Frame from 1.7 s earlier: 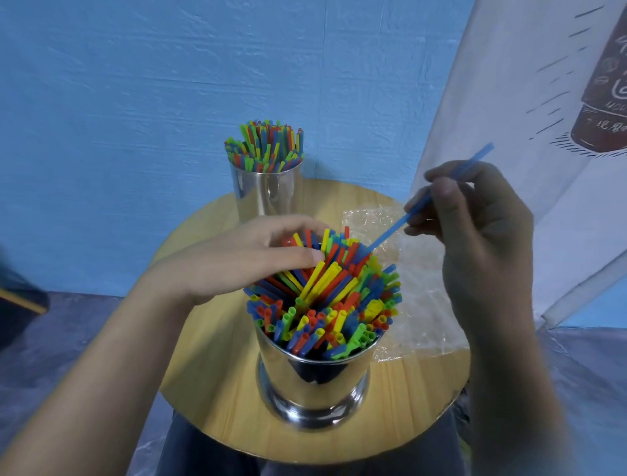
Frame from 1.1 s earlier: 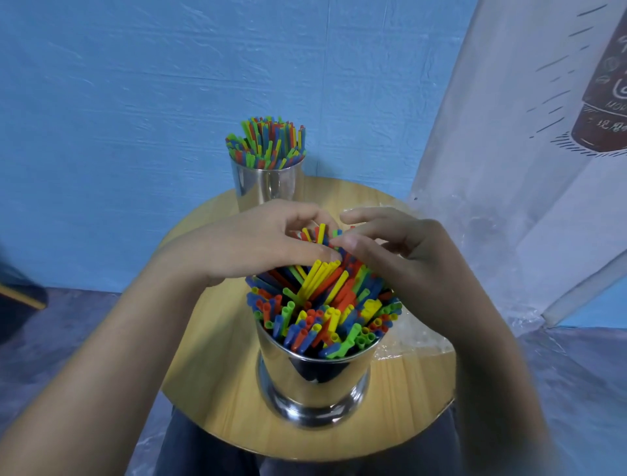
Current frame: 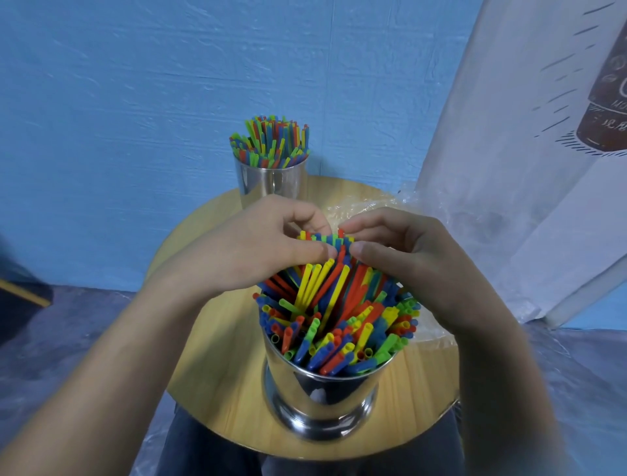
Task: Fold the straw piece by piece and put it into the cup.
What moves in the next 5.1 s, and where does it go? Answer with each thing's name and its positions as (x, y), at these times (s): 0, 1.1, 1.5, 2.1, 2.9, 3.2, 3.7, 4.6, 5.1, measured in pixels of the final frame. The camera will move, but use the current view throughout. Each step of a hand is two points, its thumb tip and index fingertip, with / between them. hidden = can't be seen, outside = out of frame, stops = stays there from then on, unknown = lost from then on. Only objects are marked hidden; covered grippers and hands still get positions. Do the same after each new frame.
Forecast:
blue plastic straw: hidden (345, 177) (440, 203) hidden hidden hidden hidden hidden hidden
left hand: (338, 249)/(332, 253) (273, 169)/(267, 168) (328, 253)/(330, 252) (336, 260)/(337, 245) (348, 256)/(347, 253) (334, 265)/(328, 246) (328, 259)/(317, 259) (355, 264)/(326, 242) (354, 275)/(330, 252)
right hand: (356, 246)/(344, 234) (429, 187)/(416, 192) (494, 172)/(484, 167) (353, 243)/(348, 255) (366, 246)/(352, 250) (361, 247)/(357, 248) (364, 246)/(362, 249) (358, 248)/(358, 233) (368, 252)/(358, 265)

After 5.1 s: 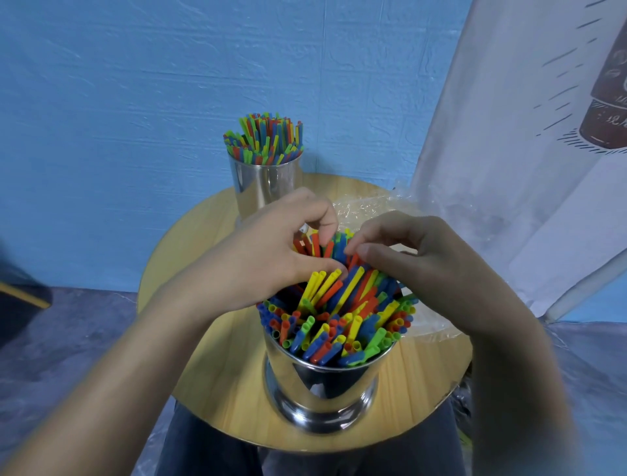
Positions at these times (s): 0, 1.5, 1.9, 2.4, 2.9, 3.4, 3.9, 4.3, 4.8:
red plastic straw: hidden (436, 196) (366, 246) (339, 273) hidden hidden hidden hidden hidden
blue plastic straw: hidden hidden hidden hidden (293, 195) (322, 175) (447, 207) (357, 253) hidden
left hand: (346, 268)/(322, 246) (337, 254)/(337, 227) (335, 241)/(335, 241) (338, 243)/(338, 243) (267, 128)/(262, 115) (242, 149)/(235, 152) (335, 253)/(338, 227) (313, 259)/(319, 255) (324, 248)/(312, 255)
right hand: (359, 245)/(350, 258) (519, 153)/(493, 165) (389, 202)/(383, 200) (353, 243)/(352, 250) (353, 243)/(350, 248) (409, 196)/(396, 184) (506, 164)/(480, 181) (360, 221)/(355, 218) (356, 241)/(341, 234)

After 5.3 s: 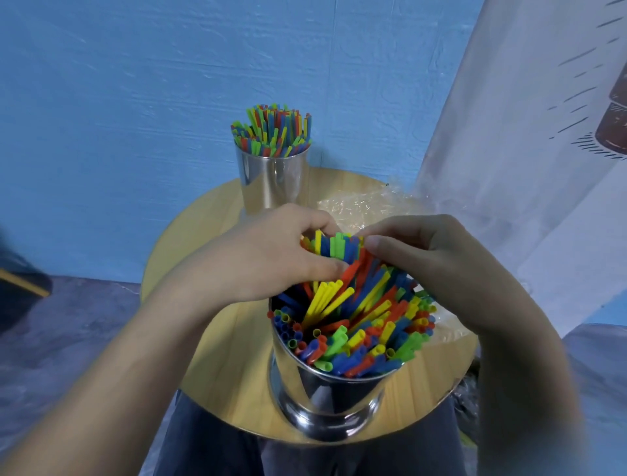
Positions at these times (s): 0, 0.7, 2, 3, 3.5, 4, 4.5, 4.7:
red plastic straw: hidden hidden hidden hidden (339, 222) (301, 175) (415, 175) (466, 194)
left hand: (354, 263)/(346, 250) (328, 254)/(332, 229) (344, 236)/(347, 234) (333, 247)/(332, 242) (337, 182)/(340, 172) (223, 100)/(219, 95) (305, 177)/(301, 182) (348, 252)/(348, 212)
right hand: (372, 238)/(354, 250) (377, 224)/(357, 240) (380, 235)/(361, 246) (384, 235)/(362, 246) (386, 236)/(363, 247) (379, 234)/(358, 233) (474, 171)/(457, 166) (523, 161)/(490, 173)

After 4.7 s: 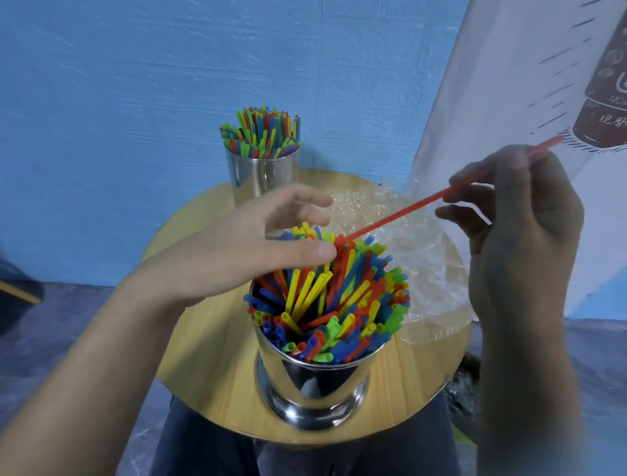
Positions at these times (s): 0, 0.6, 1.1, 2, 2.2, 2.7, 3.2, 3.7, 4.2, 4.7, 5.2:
red plastic straw: (449, 191) (347, 255) hidden hidden hidden hidden hidden hidden hidden hidden hidden
red plastic straw: hidden hidden hidden hidden hidden hidden hidden hidden (321, 186) (356, 166) (386, 233)
left hand: (334, 251)/(335, 211) (308, 222)/(325, 217) (306, 239)/(315, 235) (327, 239)/(349, 225) (308, 227)/(335, 233) (357, 257)/(349, 244) (344, 250)/(345, 244) (340, 244)/(348, 240) (315, 154)/(322, 161) (283, 165)/(284, 157) (326, 245)/(337, 235)
right hand: (502, 159)/(472, 171) (367, 212)/(364, 208) (361, 232)/(350, 250) (378, 231)/(369, 246) (383, 251)/(366, 256) (370, 236)/(350, 246) (353, 242)/(348, 251) (352, 235)/(352, 245) (363, 206)/(357, 197) (423, 179)/(418, 168) (459, 162)/(440, 172)

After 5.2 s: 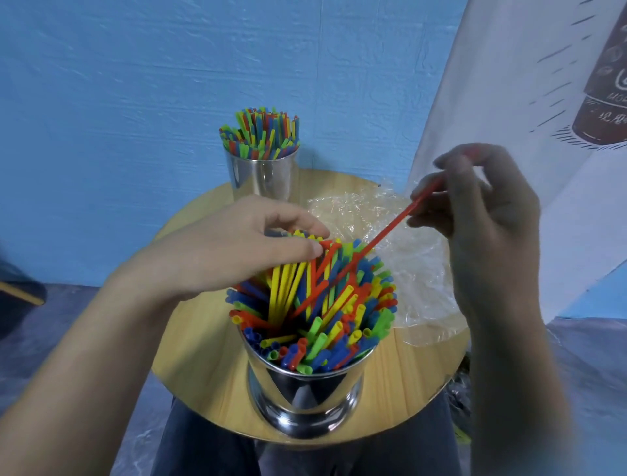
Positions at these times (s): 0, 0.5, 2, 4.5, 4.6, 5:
green and yellow straw pair: hidden hidden hidden hidden (394, 236) (345, 261)
left hand: (324, 246)/(335, 236) (348, 259)/(329, 240) (348, 245)/(330, 254) (330, 296)/(328, 228) (331, 273)/(321, 233) (313, 259)/(315, 235)
right hand: (456, 162)/(437, 172) (346, 228)/(351, 228) (356, 239)/(340, 251) unknown

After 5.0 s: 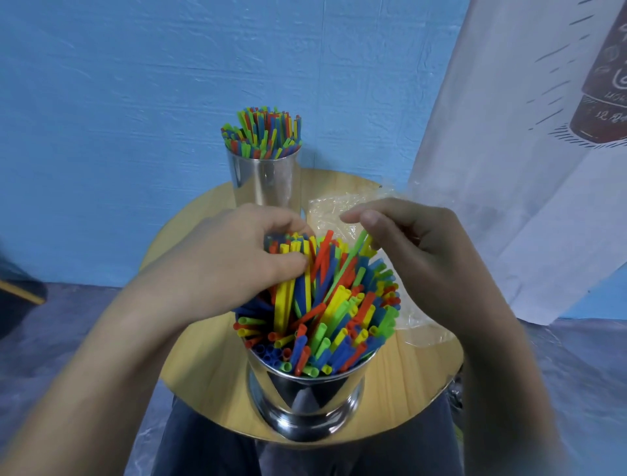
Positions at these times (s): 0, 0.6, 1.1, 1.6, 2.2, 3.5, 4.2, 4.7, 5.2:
green and yellow straw pair: hidden hidden hidden hidden hidden (325, 231) (273, 159) (390, 179) (420, 216)
left hand: (316, 258)/(319, 235) (318, 261)/(320, 245) (335, 262)/(327, 251) (341, 260)/(329, 257) (352, 250)/(340, 251) (327, 194)/(310, 207) (212, 111)/(212, 122) (301, 180)/(296, 192) (336, 255)/(316, 239)
right hand: (363, 209)/(345, 219) (356, 240)/(330, 261) (361, 243)/(339, 255) (356, 241)/(342, 253) (352, 239)/(348, 248) (345, 232)/(345, 222) (358, 222)/(351, 221) (439, 168)/(434, 172) (466, 164)/(442, 189)

